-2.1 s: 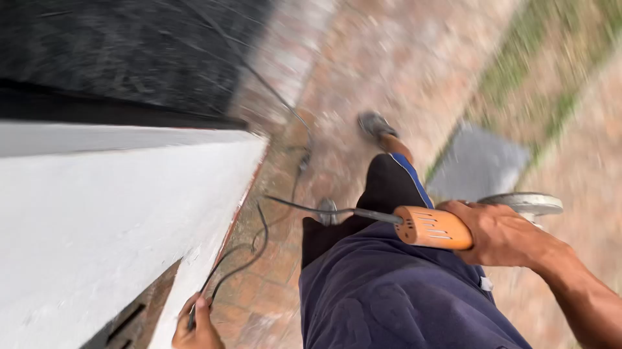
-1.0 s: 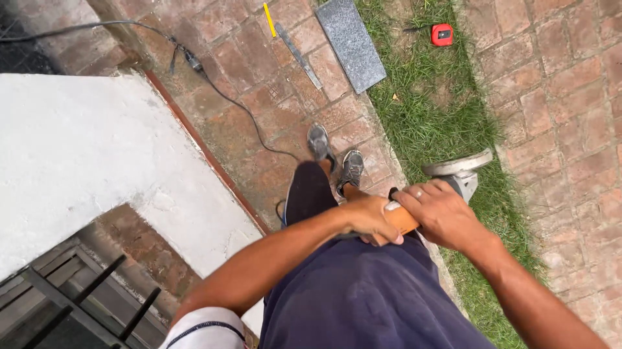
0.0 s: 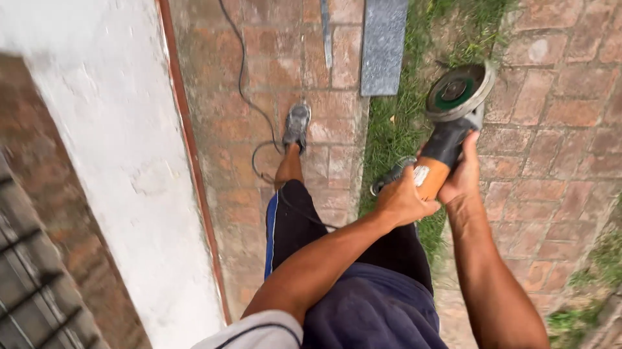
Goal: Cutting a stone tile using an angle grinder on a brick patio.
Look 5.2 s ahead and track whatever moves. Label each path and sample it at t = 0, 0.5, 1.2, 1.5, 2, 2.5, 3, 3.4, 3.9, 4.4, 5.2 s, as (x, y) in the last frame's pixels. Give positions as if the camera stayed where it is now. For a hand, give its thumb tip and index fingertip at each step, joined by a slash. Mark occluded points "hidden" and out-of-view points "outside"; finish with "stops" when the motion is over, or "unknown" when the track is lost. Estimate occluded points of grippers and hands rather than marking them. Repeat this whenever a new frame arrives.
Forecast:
orange and black angle grinder: (447, 141) (458, 151) (425, 123) (423, 106) (411, 88) (402, 117) stops
left hand: (437, 205)/(416, 175) (465, 204)/(442, 186) (445, 156)/(423, 154) (438, 133)/(420, 133) (418, 118)/(404, 113) (411, 143)/(401, 137) stops
right hand: (475, 132)/(436, 133) (473, 139)/(450, 148) (432, 113)/(424, 126) (429, 95)/(422, 109) (417, 77)/(410, 84) (408, 106)/(402, 117) stops

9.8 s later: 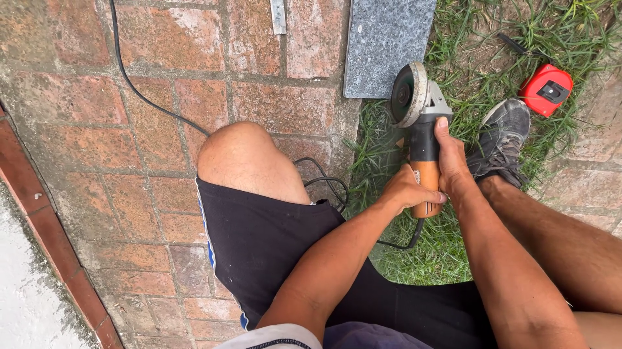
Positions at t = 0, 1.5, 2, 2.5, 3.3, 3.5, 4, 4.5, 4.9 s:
orange and black angle grinder: (423, 140) (425, 131) (425, 129) (424, 127) (427, 117) (427, 116) (423, 127) (422, 131) (424, 120)
left hand: (445, 199)/(418, 178) (346, 85)/(358, 49) stops
right hand: (434, 115)/(419, 142) (435, 109)/(419, 135) (437, 106)/(417, 132) (435, 105)/(420, 130) (437, 93)/(419, 120) (438, 91)/(421, 120) (433, 105)/(419, 130) (433, 110)/(419, 135) (437, 98)/(421, 121)

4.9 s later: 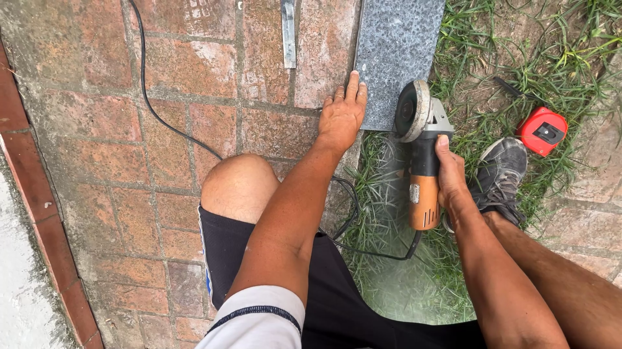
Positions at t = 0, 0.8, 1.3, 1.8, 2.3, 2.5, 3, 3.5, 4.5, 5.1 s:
orange and black angle grinder: (425, 154) (425, 144) (425, 140) (425, 136) (427, 131) (427, 130) (427, 125) (428, 119) (430, 110) (432, 106)
right hand: (437, 135)/(422, 155) (436, 123)/(422, 145) (439, 120)/(424, 141) (439, 116)/(423, 138) (438, 109)/(423, 133) (439, 108)/(424, 132) (441, 102)/(425, 126) (440, 97)/(425, 121) (445, 88)/(428, 111) (445, 84)/(430, 107)

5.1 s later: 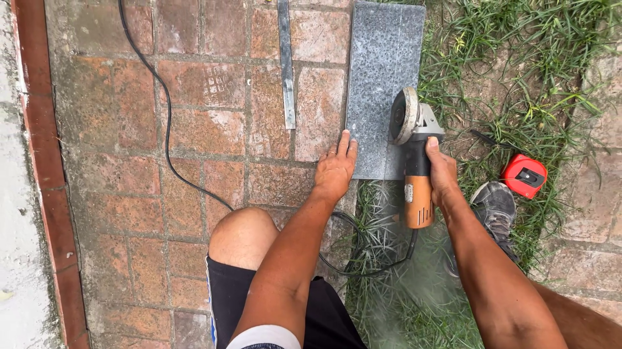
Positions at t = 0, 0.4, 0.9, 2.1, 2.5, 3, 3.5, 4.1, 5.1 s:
orange and black angle grinder: (417, 155) (417, 152) (418, 145) (458, 161) (566, 178) (487, 145) (437, 139) (426, 120) (426, 126)
left hand: (341, 171)/(352, 144) (341, 171)/(352, 144) (341, 171)/(352, 143) (402, 231)/(387, 202) (463, 293)/(430, 261) (387, 162)/(365, 123) (355, 144)/(357, 100) (347, 128)/(355, 89) (349, 125)/(355, 94)
right hand: (425, 136)/(416, 155) (425, 133)/(415, 152) (427, 125)/(416, 145) (473, 136)/(454, 163) (582, 136)/(545, 178) (511, 115)/(488, 152) (451, 115)/(438, 143) (436, 97)/(423, 126) (432, 102)/(420, 132)

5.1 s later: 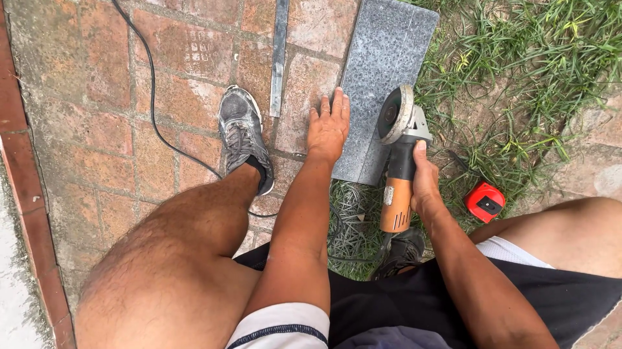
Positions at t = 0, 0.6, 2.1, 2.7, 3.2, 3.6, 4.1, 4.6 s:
orange and black angle grinder: (402, 157) (401, 157) (405, 144) (406, 142) (406, 139) (406, 137) (408, 131) (408, 129)
right hand: (412, 137)/(396, 159) (413, 138)/(398, 161) (415, 125)/(399, 148) (417, 122)/(402, 144) (417, 119)/(402, 143) (418, 118)/(403, 142) (419, 111)/(403, 136) (420, 107)/(404, 132)

